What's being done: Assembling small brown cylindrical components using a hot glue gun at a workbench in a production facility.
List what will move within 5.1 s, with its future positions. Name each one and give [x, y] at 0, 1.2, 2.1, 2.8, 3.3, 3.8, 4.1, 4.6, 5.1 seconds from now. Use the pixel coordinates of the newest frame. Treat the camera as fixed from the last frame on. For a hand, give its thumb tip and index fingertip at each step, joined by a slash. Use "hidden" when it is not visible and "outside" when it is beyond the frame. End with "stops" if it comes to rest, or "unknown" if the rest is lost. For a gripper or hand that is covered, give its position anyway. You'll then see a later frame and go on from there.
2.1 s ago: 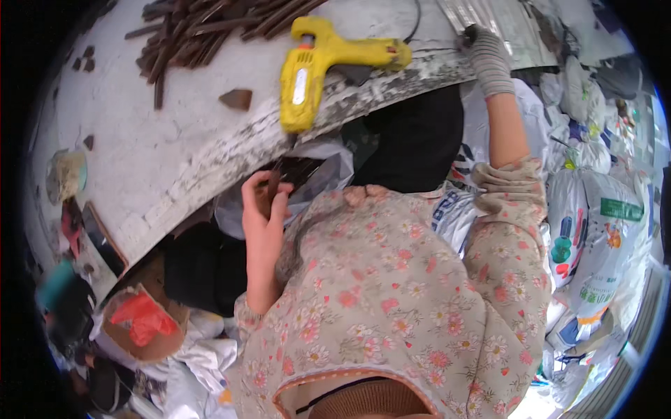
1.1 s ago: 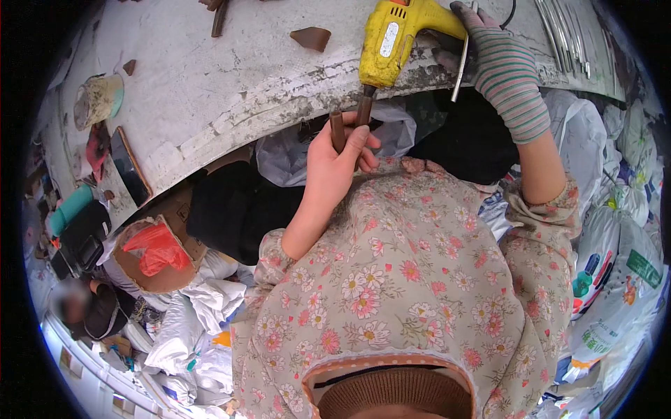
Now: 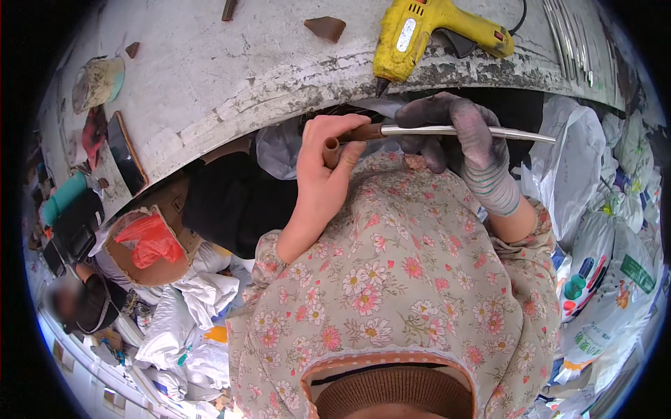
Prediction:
brown tube: [331, 153] [350, 123] [374, 103] [361, 119] [355, 131] [364, 139] [352, 145] [247, 177] [341, 174]
telescopic metal rod: hidden hidden [477, 51] [488, 81] [458, 124] [413, 131] [399, 141] [373, 148] [367, 167]
left hand: [362, 143]/[362, 123] [350, 134]/[347, 121] [374, 118]/[376, 114] [357, 127]/[361, 110] [353, 137]/[352, 117] [366, 151]/[363, 126] [345, 156]/[353, 130] [249, 183]/[246, 165] [334, 179]/[336, 164]
right hand: [470, 96]/[406, 112] [554, 54]/[565, 57] [474, 52]/[479, 15] [476, 74]/[448, 52] [455, 103]/[414, 108] [391, 128]/[383, 130] [389, 133]/[381, 143] [500, 112]/[511, 149] [378, 157]/[389, 168]

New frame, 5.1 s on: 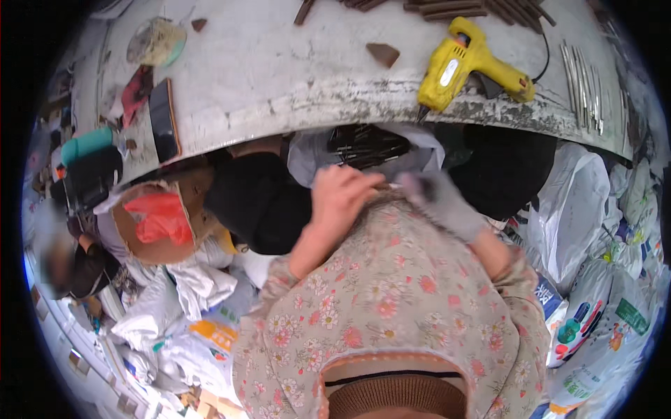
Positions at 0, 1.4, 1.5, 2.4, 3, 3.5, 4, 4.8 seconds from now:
brown tube: hidden hidden hidden hidden [353, 101] [302, 69] [331, 79] [402, 134]
brown tube: hidden hidden hidden hidden [329, 94] [298, 90] [304, 105] [384, 145]
brown tube: hidden hidden hidden hidden [330, 118] [284, 81] [296, 116] [373, 156]
flat brown shard: [383, 53] [383, 53] [383, 53] [383, 53] [383, 53] [390, 65] hidden hidden
left hand: [364, 190]/[369, 176] [311, 7]/[293, 3] [315, 11]/[294, 8] [349, 124]/[351, 106] [342, 113]/[366, 100] [320, 77]/[312, 65] [334, 101]/[322, 74] [390, 153]/[388, 132]
right hand: [408, 177]/[414, 191] [405, 14]/[401, 6] [406, 20]/[399, 6] [387, 127]/[379, 90] [394, 154]/[374, 132] [394, 54]/[391, 42] unknown

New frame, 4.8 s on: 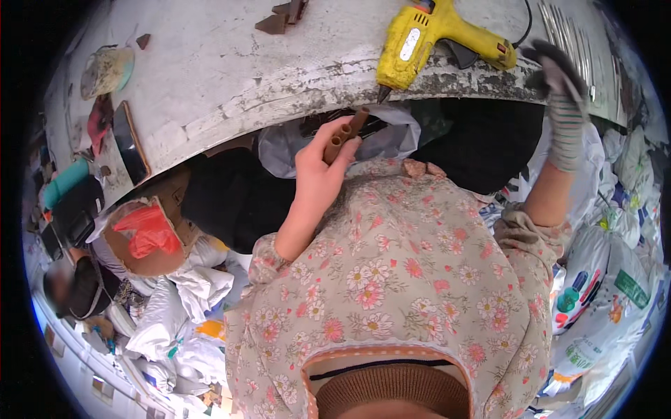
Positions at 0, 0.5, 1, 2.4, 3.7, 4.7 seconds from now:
brown tube: [358, 122] [370, 115] [363, 126] [331, 131] [169, 100] [169, 100]
brown tube: [343, 134] [352, 128] [341, 140] [315, 145] [357, 125] [365, 122]
brown tube: [332, 149] [339, 140] [326, 154] [301, 161] [332, 145] [336, 145]
telescopic metal rod: hidden [476, 67] [474, 80] [390, 126] [189, 45] [189, 45]
telescopic metal rod: hidden hidden hidden hidden [570, 45] [476, 70]
left hand: [350, 143]/[346, 120] [368, 138]/[362, 118] [356, 146]/[355, 125] [298, 152]/[310, 121] [353, 137]/[355, 124] [362, 141]/[358, 125]
right hand: [542, 61]/[536, 54] [463, 65]/[481, 28] [470, 55]/[473, 27] [421, 111]/[419, 135] [549, 51]/[554, 58] [464, 59]/[475, 23]

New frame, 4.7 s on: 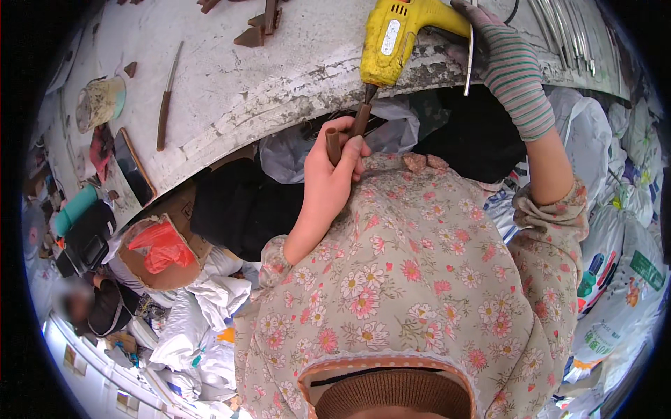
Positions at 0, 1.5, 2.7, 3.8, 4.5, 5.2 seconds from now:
brown tube: [361, 120] [345, 151] hidden hidden hidden hidden
brown tube: [333, 147] hidden [358, 120] [363, 120] [348, 138] [343, 158]
telescopic metal rod: [470, 54] [390, 150] hidden hidden hidden hidden
telescopic metal rod: hidden hidden hidden [477, 47] [444, 133] [395, 142]
left hand: [358, 140]/[354, 124] [338, 162]/[341, 137] [355, 134]/[355, 124] [361, 136]/[365, 125] [350, 149]/[348, 129] [340, 168]/[336, 148]
right hand: [456, 45]/[462, 6] [424, 128]/[421, 112] outside [470, 17]/[462, 9] [453, 96]/[394, 120] [396, 130]/[397, 139]

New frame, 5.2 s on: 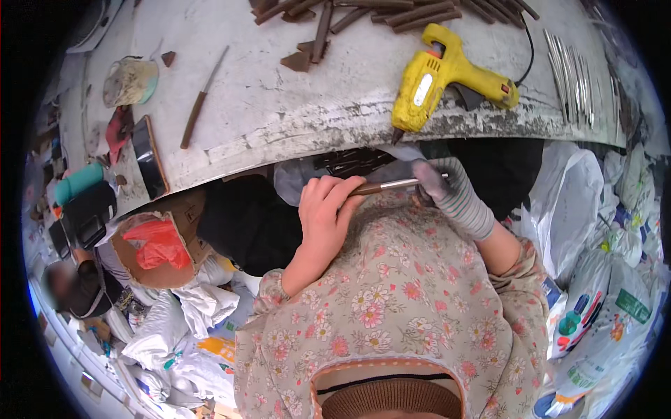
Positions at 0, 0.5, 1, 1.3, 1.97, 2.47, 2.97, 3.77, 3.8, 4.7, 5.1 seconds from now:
brown tube: [362, 190] [61, 142] hidden hidden hidden hidden hidden hidden hidden hidden hidden
telescopic metal rod: [411, 181] [79, 99] hidden hidden hidden hidden hidden hidden hidden hidden hidden
bunch of brown tubes: hidden hidden hidden hidden hidden [281, 9] [321, 46] [263, 114] [269, 118] [234, 136] [326, 74]
flat brown shard: [307, 48] [307, 48] [307, 48] [307, 48] [307, 48] [307, 48] [321, 51] [343, 58] [337, 59] [346, 78] hidden
left hand: [358, 198]/[357, 179] [67, 141]/[58, 136] unknown
right hand: [415, 171]/[412, 179] [483, 151]/[462, 171] [560, 100]/[550, 102] [570, 113]/[552, 114] [579, 115]/[564, 123] [550, 91]/[544, 92] [546, 83]/[548, 80] [367, 56]/[369, 34] [360, 66]/[361, 43] [345, 45]/[347, 40] outside

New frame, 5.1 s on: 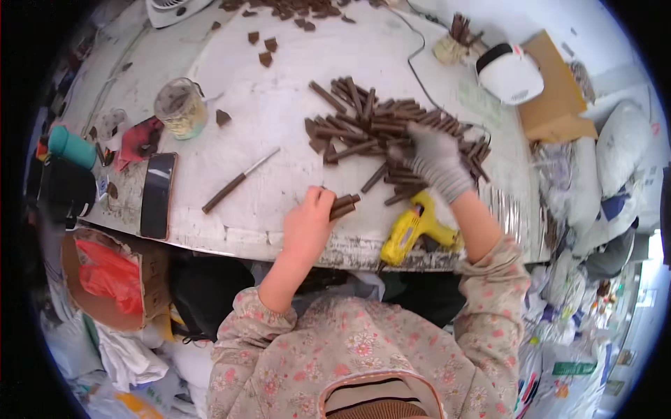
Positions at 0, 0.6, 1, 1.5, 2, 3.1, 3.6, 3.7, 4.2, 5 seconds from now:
bunch of brown tubes: [342, 206] [322, 22] [346, 156] [351, 171] [306, 36] [352, 282] [348, 285] [348, 289] [346, 288] [350, 303]
telescopic metal rod: hidden hidden hidden hidden [494, 227] [434, 250] [439, 253] [439, 253] [431, 295] [400, 296]
left hand: [329, 216]/[327, 202] [336, 56]/[323, 49] [338, 161]/[332, 141] [352, 189]/[347, 178] [318, 12]/[316, 19] [361, 289]/[357, 280] [358, 293]/[354, 281] [357, 295]/[355, 283] [354, 293]/[357, 280] [341, 308]/[358, 289]
right hand: [399, 144]/[406, 126] [391, 161]/[401, 140] [395, 157]/[402, 139] [393, 93]/[387, 85] [496, 213]/[503, 207] [429, 243]/[448, 220] [434, 246]/[445, 219] [430, 246]/[446, 220] [443, 279]/[396, 282] [388, 298]/[385, 284]

